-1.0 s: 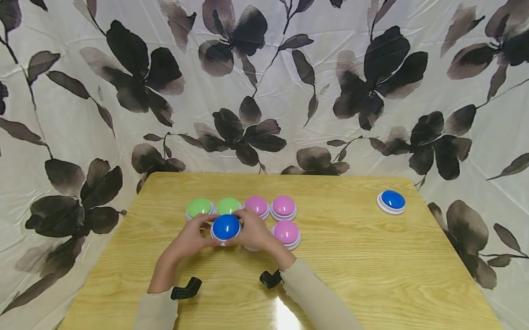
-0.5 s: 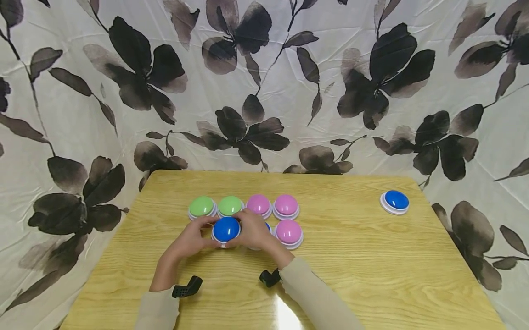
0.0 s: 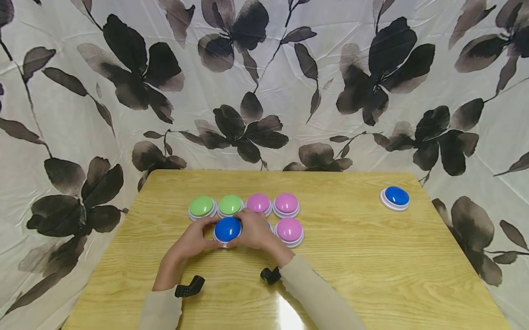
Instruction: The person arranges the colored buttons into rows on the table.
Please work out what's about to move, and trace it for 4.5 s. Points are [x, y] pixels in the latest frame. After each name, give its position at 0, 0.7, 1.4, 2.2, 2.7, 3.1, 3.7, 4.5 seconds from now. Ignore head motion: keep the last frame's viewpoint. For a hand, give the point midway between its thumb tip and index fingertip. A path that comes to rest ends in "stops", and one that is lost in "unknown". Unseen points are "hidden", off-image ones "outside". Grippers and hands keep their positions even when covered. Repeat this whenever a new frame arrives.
left hand: [218, 230] [218, 232] [218, 233] [217, 233] [211, 229] [216, 226] [245, 229] [260, 239]
right hand: [221, 230] [220, 231] [222, 232] [224, 225] [256, 195] [302, 180] [353, 178] [384, 186]

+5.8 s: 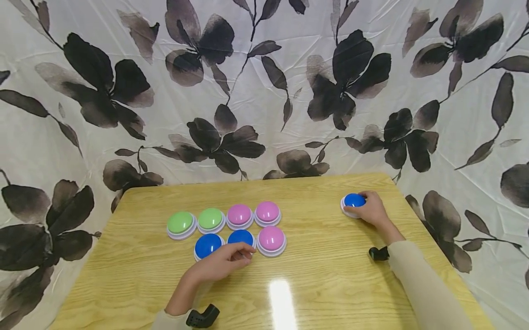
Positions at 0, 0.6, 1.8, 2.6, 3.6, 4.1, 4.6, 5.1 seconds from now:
blue button with white base: [354, 204] [336, 212] [315, 224] [274, 244] [255, 258] [244, 256] [215, 254] [187, 256]
left hand: [246, 254] [246, 256] [262, 260] [257, 244] [249, 256] [237, 253] [208, 254] [180, 255]
right hand: [343, 199] [325, 208] [304, 223] [264, 243] [247, 257] [237, 254] [209, 254] [180, 255]

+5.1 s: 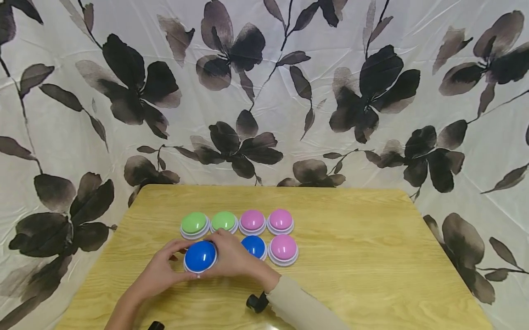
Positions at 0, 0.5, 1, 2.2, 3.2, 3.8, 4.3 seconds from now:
blue button with white base: [201, 258] [187, 252] stops
left hand: [192, 256] [179, 251] [179, 252] [179, 251] [180, 251] [169, 238] [154, 230]
right hand: [193, 256] [180, 251] [180, 251] [185, 252] [186, 253] [203, 232] [271, 208]

